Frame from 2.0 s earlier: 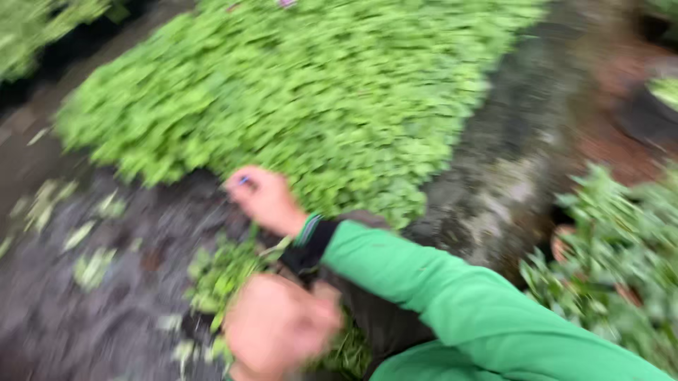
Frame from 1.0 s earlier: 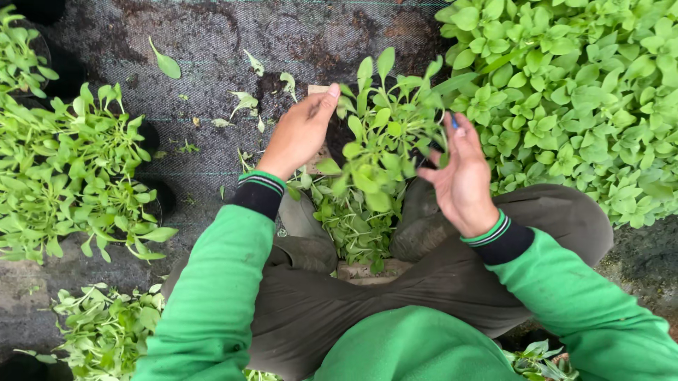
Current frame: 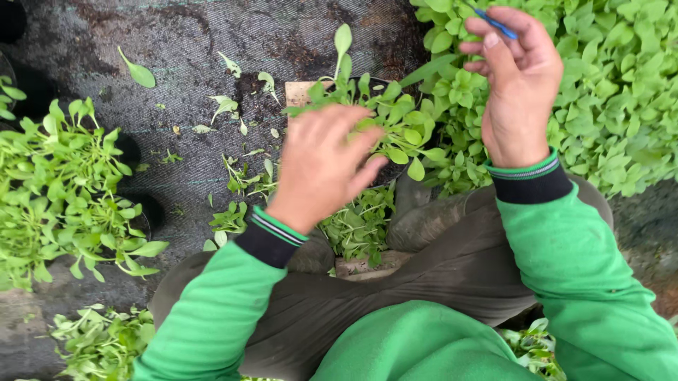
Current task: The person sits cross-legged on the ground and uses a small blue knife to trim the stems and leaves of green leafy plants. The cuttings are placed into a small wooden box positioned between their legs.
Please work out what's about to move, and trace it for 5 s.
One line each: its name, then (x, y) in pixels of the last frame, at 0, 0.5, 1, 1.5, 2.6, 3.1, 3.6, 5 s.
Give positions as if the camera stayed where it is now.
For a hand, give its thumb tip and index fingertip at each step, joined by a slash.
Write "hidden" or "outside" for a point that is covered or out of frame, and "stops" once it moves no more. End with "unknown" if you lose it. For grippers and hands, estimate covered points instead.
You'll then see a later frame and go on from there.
small blue knife: (494, 23) (524, 113) (506, 126) (484, 159) (436, 162) (471, 160) (418, 157) hidden
sparse potted plant: (376, 122) (383, 110) (386, 117) (386, 121) (384, 126) (375, 126) (360, 117) (107, 53)
left hand: (379, 161)/(375, 129) (408, 147)/(399, 142) (434, 176)/(440, 156) (414, 156)/(416, 147) (399, 158)/(405, 147) (424, 211)/(429, 180) (426, 250)/(434, 208) (293, 181)/(298, 169)
right hand: (490, 37)/(493, 14) (521, 115)/(521, 107) (510, 125)/(506, 120) (484, 162)/(484, 151) (434, 170)/(437, 155) (470, 149)/(468, 152) (404, 161)/(401, 167) (137, 69)/(133, 56)

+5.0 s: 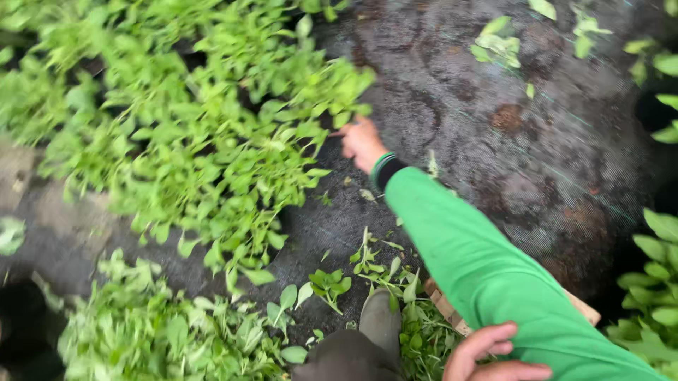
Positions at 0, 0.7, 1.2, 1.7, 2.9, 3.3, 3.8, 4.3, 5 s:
sparse potted plant: (323, 101) (274, 118) stops
bushy potted plant: hidden outside outside (631, 65) (560, 309) (537, 315) stops
right hand: (340, 126)/(341, 113) (648, 89)/(646, 92) outside (618, 107)/(602, 106) (604, 359)/(596, 327) outside outside outside outside

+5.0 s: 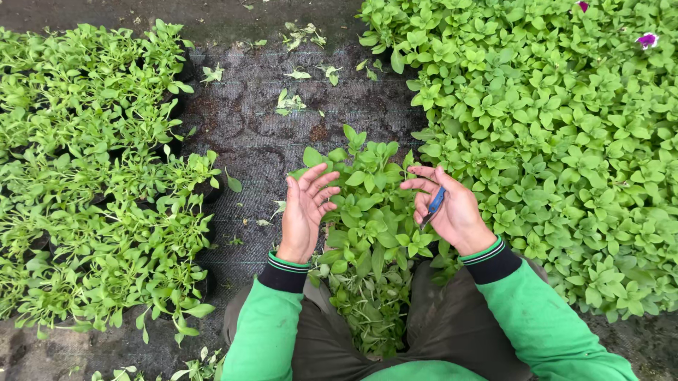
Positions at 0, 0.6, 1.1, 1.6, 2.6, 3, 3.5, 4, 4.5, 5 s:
small blue knife: (434, 205) (438, 200) (438, 202) (439, 203) (435, 203) (441, 205) (443, 189) (447, 194) (452, 182) (455, 186)
right hand: (442, 166)/(412, 170) (436, 169)/(411, 176) (444, 166)/(415, 172) (445, 166)/(417, 170) (437, 165)/(409, 172) (437, 177)/(412, 182) (416, 190)/(410, 189) (424, 186)/(416, 190) (426, 180)/(420, 182) (430, 184)/(421, 186)

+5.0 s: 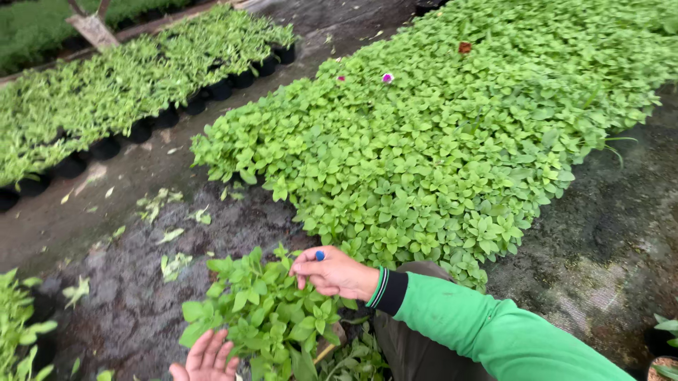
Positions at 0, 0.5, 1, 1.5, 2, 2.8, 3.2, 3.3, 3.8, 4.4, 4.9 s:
small blue knife: (319, 256) (325, 254) (316, 246) (328, 270) (341, 263) (320, 265) (311, 269) (314, 264) (311, 270) (304, 302) (291, 335)
left hand: (167, 357)/(209, 327) (168, 366)/(206, 333) (170, 342)/(202, 315) (155, 377)/(191, 339) outside/(184, 355) (220, 371)/(212, 356) (249, 351)/(239, 335) (252, 352)/(243, 336) (258, 351)/(248, 334) (267, 363)/(246, 341) outside/(243, 364)
right hand: (298, 268)/(293, 274) (303, 261)/(298, 269) (297, 250)/(292, 259) (310, 267)/(304, 280) (321, 262)/(315, 267) (313, 263)/(309, 265) (305, 273)/(297, 274) (308, 270)/(300, 272) (305, 277)/(299, 275) (305, 303)/(296, 298) (293, 340)/(282, 334)

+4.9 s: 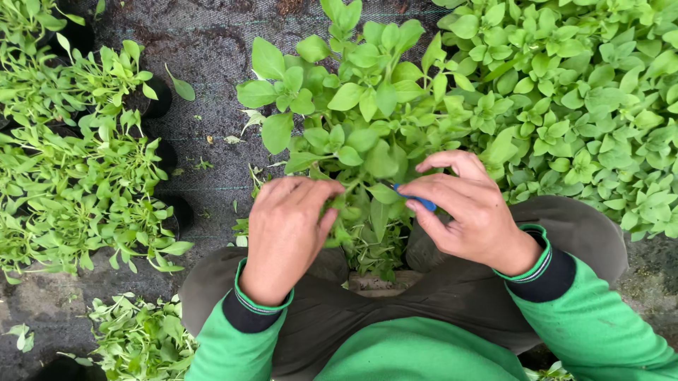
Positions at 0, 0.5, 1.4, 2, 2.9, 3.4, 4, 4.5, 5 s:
small blue knife: (414, 197) (407, 193) (395, 201) (372, 208) (374, 197) (380, 187) (387, 162) (367, 166) (357, 174)
leafy stem cutting: (337, 146) (337, 146) (337, 146) (337, 146) (337, 146) (337, 146) (315, 123) (273, 104) hidden
left hand: (334, 211)/(337, 188) (337, 215)/(342, 193) (357, 258)/(359, 220) (318, 215)/(314, 197) (337, 179)/(328, 176) (360, 229)/(348, 211) (316, 138)/(318, 125) (258, 124)/(247, 114) (327, 167)/(302, 134)
right hand: (410, 202)/(406, 190) (400, 194)/(404, 184) (398, 210)/(391, 192) (381, 226)/(368, 203) (380, 219)/(368, 190) (388, 208)/(378, 184) (395, 177)/(395, 165) (381, 189)/(371, 166) (363, 192)/(348, 167)

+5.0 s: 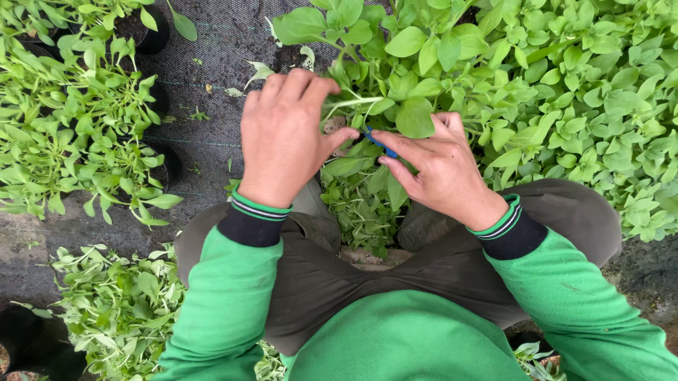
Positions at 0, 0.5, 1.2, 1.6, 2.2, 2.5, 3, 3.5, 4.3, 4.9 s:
small blue knife: (379, 143) (380, 145) (427, 148) (475, 163) (444, 159) (426, 151) (421, 141) (432, 153) (439, 137) (428, 168)
pale-stemmed leaf sprig: (350, 104) (356, 107) (330, 112) hidden hidden hidden hidden hidden hidden hidden
broad leaf cutting: hidden hidden (410, 112) (410, 112) (410, 112) (405, 83) (393, 87) (382, 104) hidden hidden
left hand: (349, 132)/(331, 92) (338, 138)/(346, 101) (319, 136)/(313, 118) (378, 250)/(390, 229) (384, 156)/(386, 141) (388, 145)/(406, 117) (378, 122)/(390, 106) (373, 107)/(366, 94) (425, 98)/(427, 91) (409, 81)/(416, 65)
right hand: (382, 162)/(373, 134) (380, 161)/(370, 135) (442, 173)/(439, 146) (484, 172)/(487, 158) (449, 165)/(452, 158) (430, 169)/(432, 151) (423, 166)/(426, 142) (435, 170)/(437, 153) (438, 153)/(441, 134) (449, 181)/(443, 165)

